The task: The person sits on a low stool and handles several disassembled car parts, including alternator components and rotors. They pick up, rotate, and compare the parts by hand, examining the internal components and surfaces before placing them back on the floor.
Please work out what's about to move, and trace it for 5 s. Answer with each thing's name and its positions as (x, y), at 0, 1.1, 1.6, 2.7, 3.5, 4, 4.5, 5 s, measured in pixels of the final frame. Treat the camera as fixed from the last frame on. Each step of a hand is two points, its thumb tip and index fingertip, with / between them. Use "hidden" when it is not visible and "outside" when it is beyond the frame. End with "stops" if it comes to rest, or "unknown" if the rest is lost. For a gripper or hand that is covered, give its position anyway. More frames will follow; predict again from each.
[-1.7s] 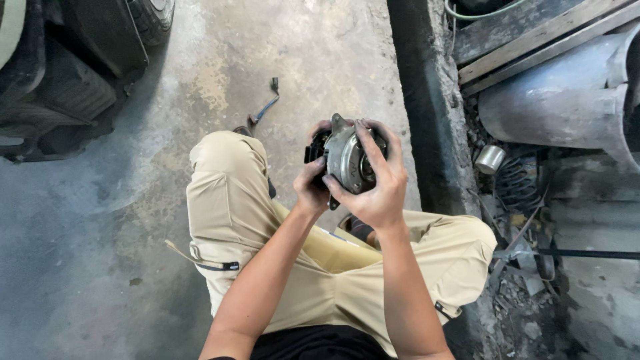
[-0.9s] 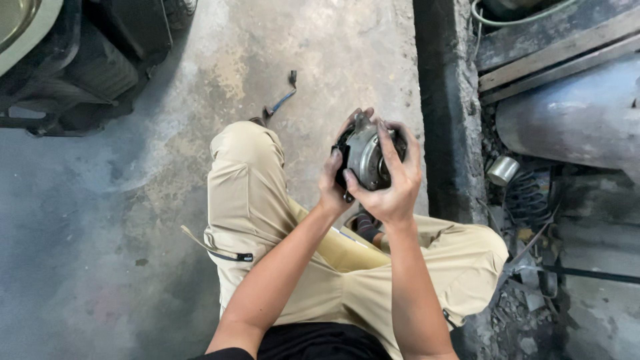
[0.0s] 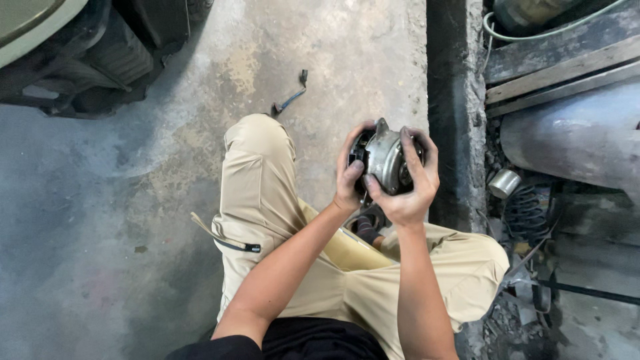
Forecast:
silver motor housing with copper rotor: (391, 162) (401, 164) (396, 174) (396, 177) (414, 184) (412, 187) (420, 188) (419, 189)
black brush holder plate with brass guides: (360, 157) (372, 162) (363, 165) (367, 171) (388, 183) (387, 190) (398, 190) (398, 192)
left hand: (359, 166)/(370, 124) (369, 162)/(383, 140) (361, 168)/(374, 146) (369, 178)/(377, 145) (377, 198)/(399, 153) (377, 178)/(406, 159) (382, 176)/(414, 161) (381, 176)/(412, 163)
right hand: (369, 176)/(402, 135) (375, 170)/(415, 134) (360, 186)/(406, 176) (374, 188)/(406, 155) (393, 191)/(428, 159) (396, 201)/(427, 163) (431, 201)/(433, 164) (428, 202)/(430, 162)

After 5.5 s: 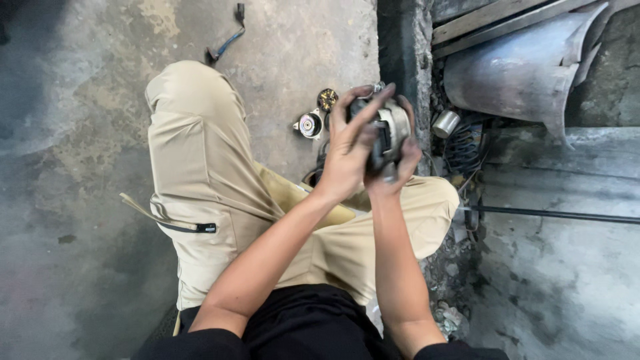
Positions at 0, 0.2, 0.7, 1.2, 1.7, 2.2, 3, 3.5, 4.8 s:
silver motor housing with copper rotor: (394, 131) (388, 141) (374, 155) (374, 164) (378, 170) (391, 178) (391, 175) (388, 176) (383, 174)
black brush holder plate with brass guides: (377, 137) (375, 143) (371, 156) (368, 169) (368, 168) (372, 171) (371, 170) (373, 177) (375, 177)
round grey metal end cover: (364, 125) (369, 142) (360, 144) (361, 161) (363, 163) (369, 167) (366, 165) (367, 171) (371, 170)
left hand: (374, 131)/(384, 101) (374, 149)/(384, 122) (377, 155)/(395, 133) (368, 190)/(371, 142) (367, 194)/(367, 141) (364, 204)/(370, 140) (380, 206)/(362, 123) (371, 208)/(373, 136) (374, 201)/(381, 150)
right hand: (413, 143)/(398, 101) (408, 140)/(387, 108) (385, 160)/(370, 128) (389, 181)/(372, 140) (392, 189)/(379, 148) (403, 199)/(392, 153) (406, 196)/(392, 151) (401, 199)/(392, 153) (394, 191)/(386, 149)

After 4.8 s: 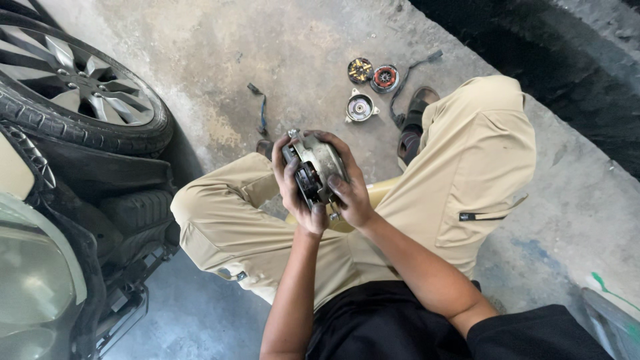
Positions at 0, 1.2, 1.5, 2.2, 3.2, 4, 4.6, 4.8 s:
silver motor housing with copper rotor: (322, 166) (314, 165) (330, 162) (337, 159) (360, 146) (367, 136) (359, 138) (359, 136)
black brush holder plate with brass guides: (306, 180) (295, 182) (301, 183) (312, 174) (314, 172) (319, 163) stops
left hand: (320, 200)/(297, 154) (297, 198)/(281, 164) (299, 199)/(288, 161) (286, 191)/(293, 150) (312, 180)/(289, 147) (306, 175)/(300, 149) (317, 168)/(302, 147) (317, 168)/(301, 147)
right hand: (331, 178)/(321, 135) (316, 177)/(335, 135) (347, 158)/(359, 130) (370, 146)/(361, 126) (405, 122)/(375, 114) (407, 119)/(371, 116) (393, 116)/(363, 118) (396, 117)/(365, 116)

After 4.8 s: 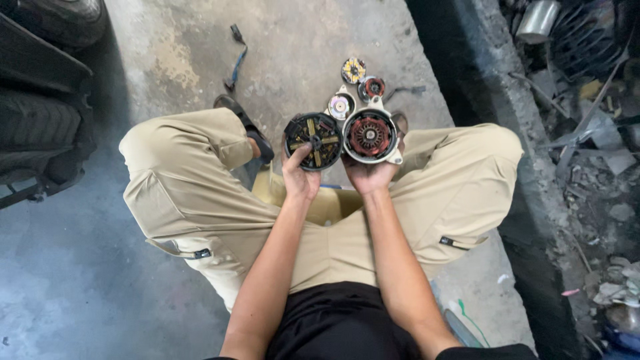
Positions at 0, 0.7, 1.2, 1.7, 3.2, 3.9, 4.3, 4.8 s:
silver motor housing with copper rotor: (370, 135) (354, 114) (300, 113) (287, 113) (284, 89) stops
black brush holder plate with brass guides: (313, 141) (314, 157) (305, 200) (305, 205) (300, 149) (334, 169) (335, 174) (345, 179)
left hand: (309, 149)/(296, 120) (292, 165)/(301, 144) (289, 206)/(287, 188) (287, 209)/(288, 191) (285, 159)/(291, 134) (304, 161)/(321, 134) (307, 159)/(332, 138) (311, 171)/(336, 138)
right hand: (402, 132)/(373, 118) (381, 99)/(350, 95) (308, 88)/(293, 92) (295, 91)/(279, 100) (336, 75)/(333, 62) (312, 199)/(330, 138) (323, 199)/(333, 148) (369, 204)/(389, 159)

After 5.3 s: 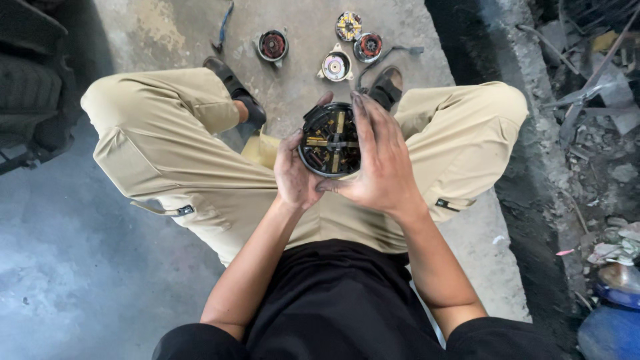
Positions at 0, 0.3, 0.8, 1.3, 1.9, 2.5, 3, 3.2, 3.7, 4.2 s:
left hand: (299, 131)/(326, 97) (302, 134)/(330, 97) (320, 155)/(334, 100) (328, 160)/(312, 117) (331, 152)/(314, 118) (322, 145)/(308, 109) (313, 144)/(309, 109) (311, 144)/(309, 110) (299, 127)/(320, 95) (305, 125)/(332, 90)
right hand: (324, 182)/(357, 97) (323, 181)/(359, 103) (374, 147)/(388, 123) (353, 159)/(366, 121) (356, 153)/(360, 119) (352, 144)/(357, 110) (319, 173)/(343, 97) (317, 167)/(335, 96) (315, 159)/(329, 100) (348, 189)/(336, 107)

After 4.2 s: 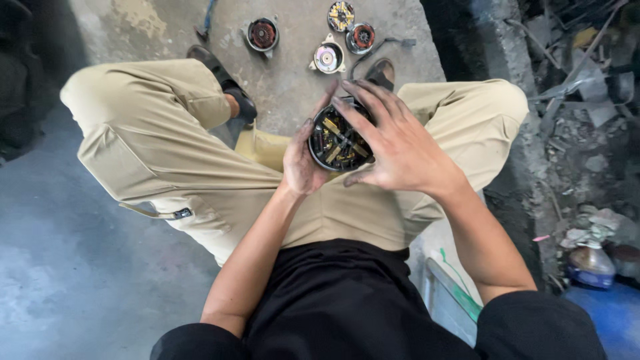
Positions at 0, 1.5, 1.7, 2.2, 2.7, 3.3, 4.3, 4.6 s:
black brush holder plate with brass guides: (341, 137) (365, 115) (375, 94) (380, 19) (384, 38) (376, 45) (344, 133) (338, 146)
round grey metal end cover: hidden (324, 126) (314, 100) (289, 31) (227, 56) (221, 56) (229, 32) (229, 32)
left hand: (307, 121)/(333, 83) (298, 112)/(313, 72) (291, 95)/(292, 53) (290, 41)/(277, 16) (221, 42)/(210, 37) (217, 49)/(199, 40) (330, 137)/(326, 105) (325, 160)/(318, 119)
right hand: (350, 187)/(340, 101) (363, 162)/(382, 65) (372, 140)/(396, 41) (374, 69)/outside (386, 84)/outside (379, 92)/outside (350, 174)/(351, 93) (348, 190)/(347, 109)

